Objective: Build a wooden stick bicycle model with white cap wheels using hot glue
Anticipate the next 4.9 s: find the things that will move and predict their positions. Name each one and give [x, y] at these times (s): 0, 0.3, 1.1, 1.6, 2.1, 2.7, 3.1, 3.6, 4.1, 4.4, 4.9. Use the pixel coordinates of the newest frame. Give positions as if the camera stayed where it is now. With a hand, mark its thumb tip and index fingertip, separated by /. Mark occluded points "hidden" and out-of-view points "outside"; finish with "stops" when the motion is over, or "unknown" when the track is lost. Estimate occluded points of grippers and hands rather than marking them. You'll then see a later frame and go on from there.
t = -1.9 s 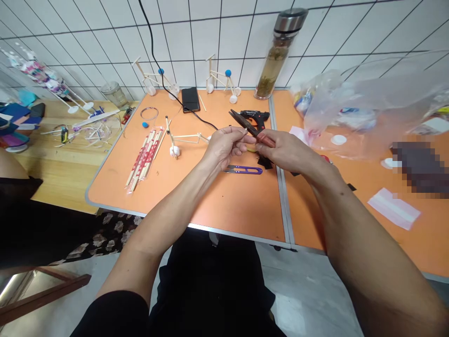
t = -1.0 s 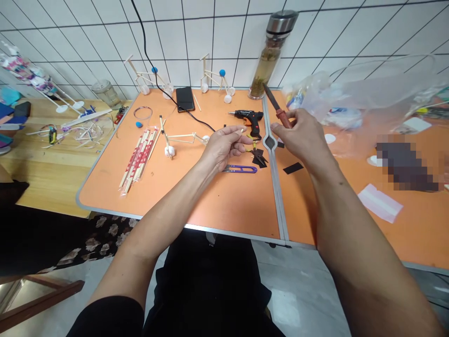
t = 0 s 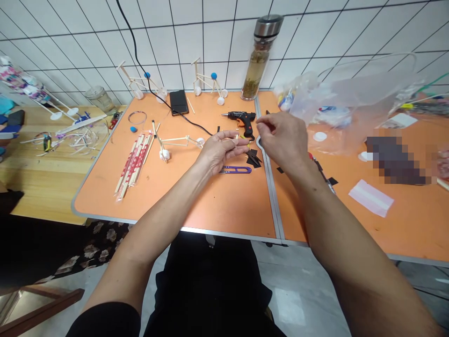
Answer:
short wooden stick: [236, 138] [241, 138] [244, 139] [246, 139] [245, 140] [242, 136] [242, 137] [241, 139] stops
left hand: [240, 140]/[237, 135] [244, 142]/[237, 139] [250, 137]/[244, 145] [250, 141]/[244, 148] [250, 138]/[245, 150] [247, 136]/[243, 149] [243, 138]/[239, 149] [158, 152]/[150, 153] [170, 145]/[161, 138] [168, 141]/[163, 139] [169, 135]/[165, 134]
right hand: [257, 126]/[253, 130] [236, 138]/[242, 141] [240, 133]/[248, 140] [237, 132]/[248, 139] [236, 134]/[249, 141] [237, 135]/[244, 141] [237, 134]/[245, 138] [233, 133]/[243, 139] stops

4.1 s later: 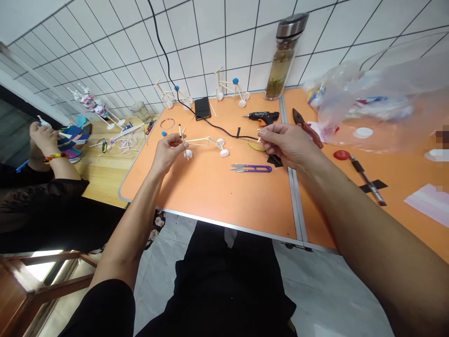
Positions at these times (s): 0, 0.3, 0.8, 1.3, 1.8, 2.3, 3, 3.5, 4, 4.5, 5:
short wooden stick: [259, 138] [258, 139] [259, 139] [259, 140] [258, 140] [251, 145] [240, 152] stops
wooden stick bicycle model with white cap wheels: [200, 141] [200, 140] [201, 137] [202, 129] stops
left hand: [193, 144]/[186, 139] [191, 141]/[187, 140] [193, 136]/[189, 136] [197, 127]/[190, 127] [196, 124]/[192, 121] [197, 143]/[193, 140] [237, 152]/[236, 157] [238, 152]/[234, 160] [240, 150]/[231, 161] [244, 147]/[235, 159] [243, 143]/[235, 161]
right hand: [251, 131]/[263, 138] [250, 132]/[263, 138] [250, 131]/[263, 138] [251, 131]/[263, 138] [250, 132]/[262, 140] [244, 140]/[254, 144] [234, 147]/[242, 152] [240, 150]/[242, 153] [239, 145]/[249, 156] [238, 143]/[253, 156] [240, 145]/[249, 154]

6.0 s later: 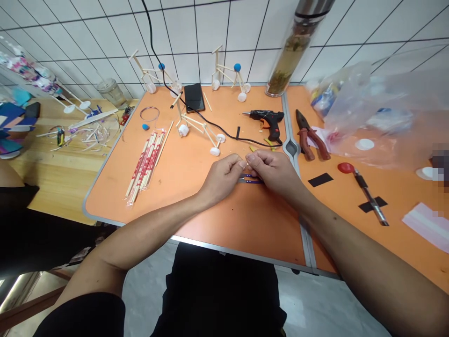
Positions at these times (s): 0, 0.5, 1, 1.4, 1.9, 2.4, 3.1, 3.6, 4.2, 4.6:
right hand: [241, 153]/[255, 172] [242, 156]/[256, 170] [242, 157]/[254, 168] [244, 157]/[255, 171] [243, 154]/[259, 170] [240, 157]/[253, 167] [240, 162]/[249, 170] [246, 160]/[250, 164] [245, 159]/[254, 167] [243, 156]/[258, 170]

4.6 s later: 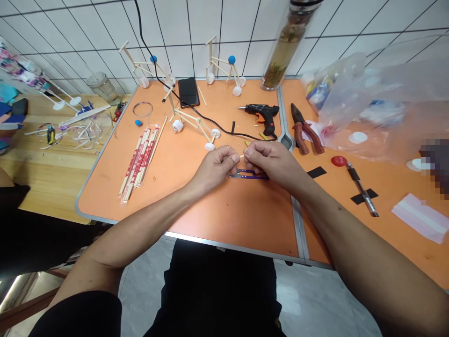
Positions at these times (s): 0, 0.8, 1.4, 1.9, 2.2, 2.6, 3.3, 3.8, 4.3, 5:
short wooden stick: [241, 156] [239, 159] [253, 172] [256, 168] [256, 167] [254, 167] [244, 161] [241, 153] [234, 144] [232, 149]
black hot glue gun: [265, 112] [265, 112] [262, 113] [267, 107] [275, 103] [288, 97] [326, 80] [291, 105] [285, 109] [282, 121]
left hand: [245, 153]/[235, 166] [242, 159]/[239, 163] [248, 175]/[254, 169] [249, 172]/[261, 166] [250, 171]/[259, 168] [249, 169]/[256, 169] [247, 164]/[252, 159] [252, 157]/[246, 150] [243, 148]/[235, 152] [233, 153]/[231, 154]
right hand: [237, 151]/[252, 165] [237, 160]/[246, 164] [261, 126]/[272, 119] [266, 126]/[273, 122] unknown

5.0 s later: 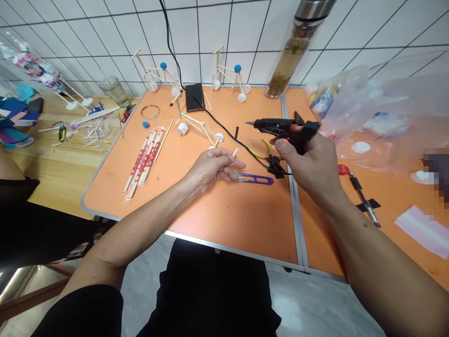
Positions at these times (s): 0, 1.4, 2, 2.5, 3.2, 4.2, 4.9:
black hot glue gun: [284, 128] [276, 145] stops
left hand: [236, 157]/[234, 158] [228, 152]/[228, 152] stops
right hand: [272, 140]/[275, 137] [263, 153]/[265, 149] stops

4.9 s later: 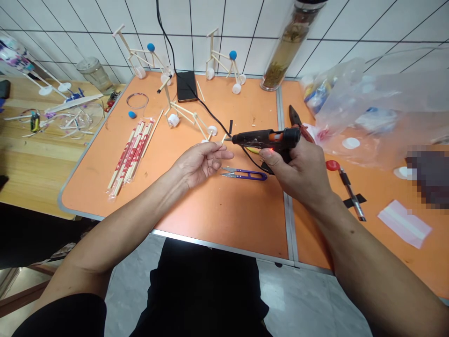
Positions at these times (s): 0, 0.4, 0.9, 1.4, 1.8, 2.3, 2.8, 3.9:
short wooden stick: [224, 139] [223, 138] [182, 141] [190, 133] [192, 128] [194, 126] stops
black hot glue gun: [270, 139] [271, 134] [277, 129] stops
left hand: [219, 147]/[222, 146] [219, 147]/[221, 147] [180, 150]/[182, 147] [188, 138]/[195, 134] [190, 135]/[195, 128] [192, 133]/[195, 127] stops
right hand: [257, 149]/[259, 146] [261, 144]/[262, 140] [264, 139]/[266, 136] [265, 140]/[264, 132] [266, 142]/[265, 132] stops

